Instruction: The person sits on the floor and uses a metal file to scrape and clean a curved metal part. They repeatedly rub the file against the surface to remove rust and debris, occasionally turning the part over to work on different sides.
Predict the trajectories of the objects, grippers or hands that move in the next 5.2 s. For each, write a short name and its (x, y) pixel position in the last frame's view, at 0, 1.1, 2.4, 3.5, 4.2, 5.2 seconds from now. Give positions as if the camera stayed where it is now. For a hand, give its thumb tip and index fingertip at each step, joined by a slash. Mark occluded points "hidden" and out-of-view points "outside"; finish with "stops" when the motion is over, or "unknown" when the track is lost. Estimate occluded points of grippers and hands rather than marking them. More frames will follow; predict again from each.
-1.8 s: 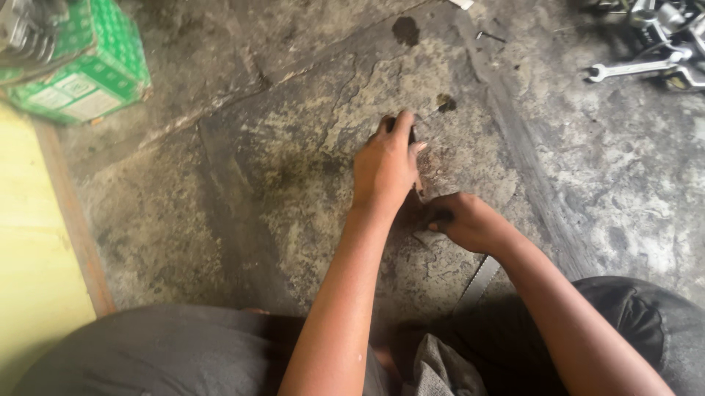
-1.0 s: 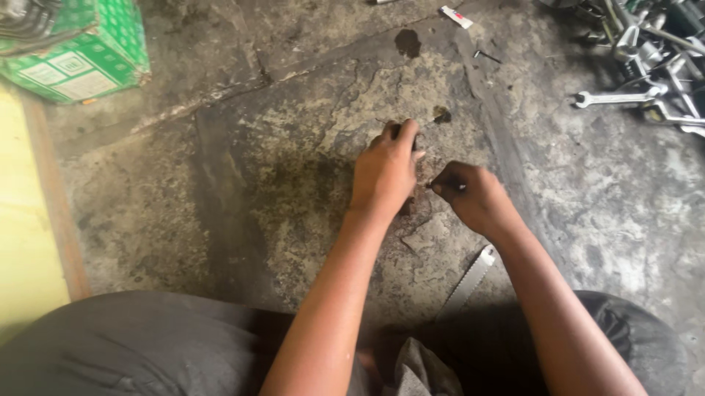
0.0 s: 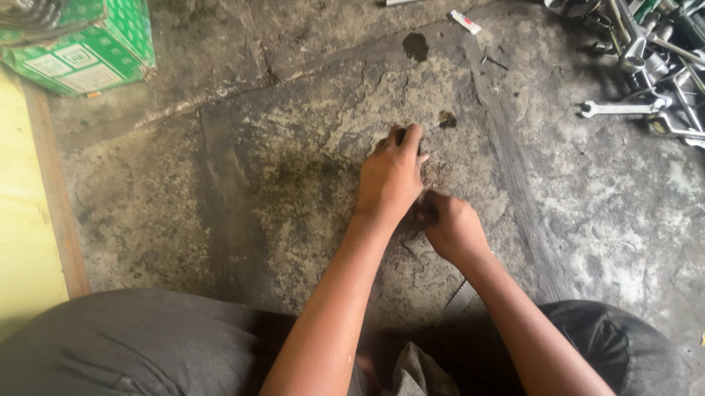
rusty curved brake shoe: (415, 189) (408, 183) (412, 190) (436, 156) (431, 130) (426, 163)
small dark metal file: (427, 211) (428, 197) (429, 218) (519, 167) (537, 150) (525, 152)
left hand: (420, 153)/(417, 133) (416, 158)/(400, 137) (422, 155)/(409, 134) (443, 140)/(418, 122) (424, 141)/(430, 147) (411, 109)/(408, 97)
right hand: (427, 215)/(424, 209) (418, 201)/(423, 201) (456, 240)/(427, 216) (520, 156)/(507, 168) (543, 140)/(528, 160) (513, 155)/(506, 146)

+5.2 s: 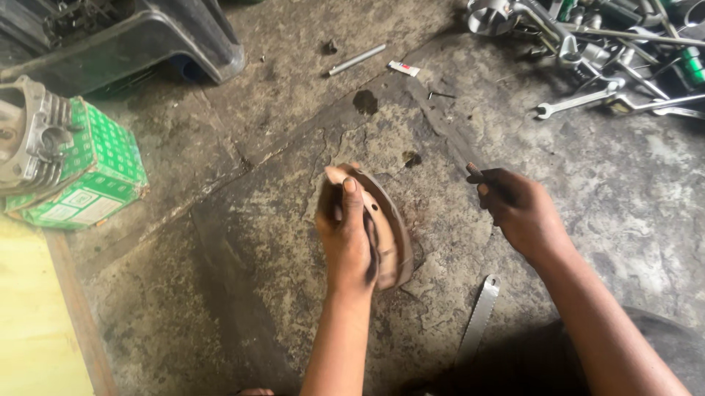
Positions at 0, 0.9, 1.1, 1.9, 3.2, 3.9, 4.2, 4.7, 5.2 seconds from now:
rusty curved brake shoe: (382, 225) (402, 241) (401, 242) (399, 251) (398, 243) (390, 253) (379, 244) (387, 248) (394, 246)
small dark metal file: (490, 185) (427, 255) (424, 263) (421, 248) (424, 270) (415, 250) (403, 269) (414, 249) (419, 242)
left hand: (349, 186)/(355, 169) (417, 195)/(408, 181) (409, 195)/(408, 182) (416, 201)/(414, 186) (417, 201)/(419, 184) (413, 209)/(415, 186) (408, 202)/(407, 187) (410, 203)/(412, 183) (422, 209)/(419, 186)
right hand: (478, 191)/(473, 181) (425, 256)/(430, 272) (419, 270)/(424, 278) (408, 258)/(408, 257) (413, 277)/(410, 275) (403, 262)/(406, 267) (399, 266)/(398, 268) (399, 263)/(398, 265) (403, 250)/(401, 253)

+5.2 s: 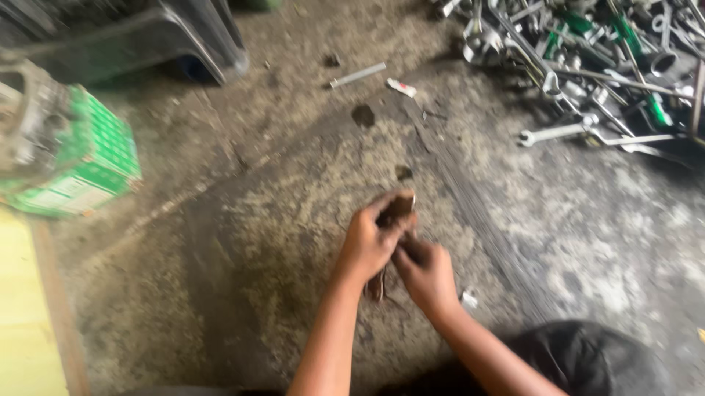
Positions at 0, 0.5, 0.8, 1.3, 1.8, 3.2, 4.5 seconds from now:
rusty curved brake shoe: (388, 251) (392, 255) (394, 260) (396, 251) (384, 249) hidden (407, 215)
small dark metal file: (410, 249) (411, 270) (416, 261) (405, 275) (474, 219) (487, 203) (430, 228)
left hand: (415, 217)/(413, 195) (423, 227)/(421, 207) (424, 227)/(419, 205) (421, 216)/(412, 193) (391, 205)/(402, 186) (356, 226)/(377, 203) (415, 210)/(413, 205)
right hand: (394, 256)/(391, 259) (395, 259)/(393, 263) (394, 260)/(390, 265) (400, 263)/(396, 262) (478, 201)/(465, 208) (493, 186)/(480, 200) (418, 233)/(413, 235)

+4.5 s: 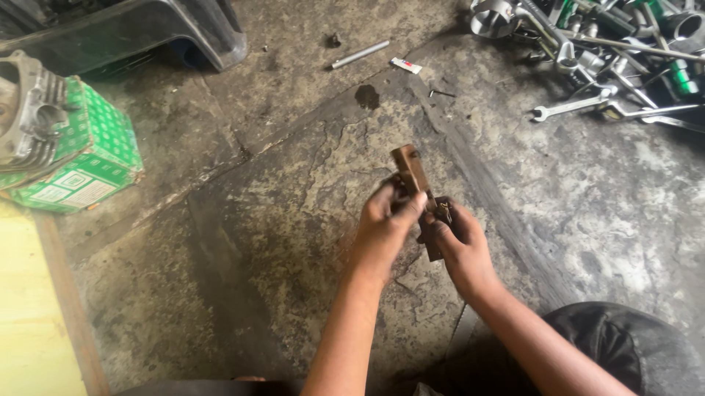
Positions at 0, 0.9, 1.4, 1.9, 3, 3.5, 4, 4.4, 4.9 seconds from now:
small dark metal file: (443, 213) (446, 210) (437, 222) (451, 200) (452, 198) (451, 195) (437, 223) (448, 190) (451, 203)
left hand: (427, 195)/(424, 190) (420, 236)/(406, 201) (418, 238)/(421, 214) (419, 234)/(416, 217) (421, 231)/(415, 220) (421, 233)/(414, 208) (418, 234)/(422, 220) (420, 225)/(417, 217) (422, 227)/(421, 226)
right hand: (430, 219)/(424, 221) (432, 211)/(435, 213) (428, 217)/(426, 211) (442, 211)/(439, 218) (439, 203)/(435, 209) (434, 201)/(433, 203) stops

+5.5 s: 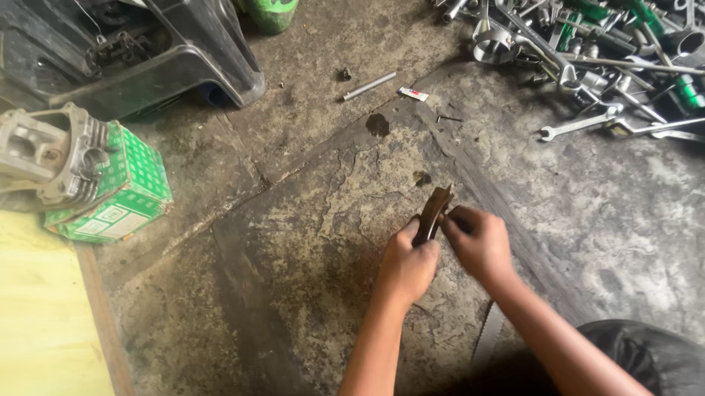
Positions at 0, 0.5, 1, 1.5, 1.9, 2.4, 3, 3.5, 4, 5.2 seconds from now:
small dark metal file: (456, 221) (452, 233) (447, 256) (451, 245) (457, 225) (446, 248) (466, 227) (465, 227) (469, 220) (439, 266)
left hand: (427, 252)/(429, 238) (425, 245)/(431, 240) (425, 259)/(436, 236) (428, 246)/(428, 216) (427, 246)/(426, 233) (421, 248)/(424, 211) (431, 252)/(420, 221) (427, 245)/(429, 214) (413, 237)/(430, 206) (420, 236)/(430, 235)
right hand: (447, 231)/(443, 235) (443, 225)/(442, 223) (442, 238)/(439, 233) (436, 242)/(436, 240) (443, 225)/(441, 226) (444, 235)/(440, 231) (445, 218)/(442, 224) (467, 212)/(458, 226) (476, 209)/(468, 224) (438, 265)/(428, 265)

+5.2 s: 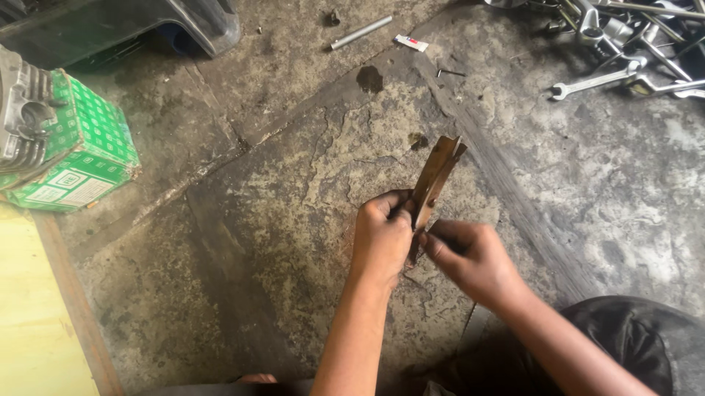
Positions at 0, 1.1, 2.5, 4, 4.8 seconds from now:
rusty curved brake shoe: (431, 192) (432, 194) (418, 182) (434, 197) (443, 199)
small dark metal file: (438, 235) (459, 223) (448, 202) (456, 209) (545, 148)
left hand: (419, 204)/(430, 202) (412, 208)/(426, 203) (403, 207)/(417, 204) (412, 222)/(421, 225) (421, 213)/(440, 204)
right hand: (437, 235)/(426, 234) (440, 230)/(438, 237) (428, 213)/(423, 220) (458, 206)/(446, 201) (556, 131)/(541, 145)

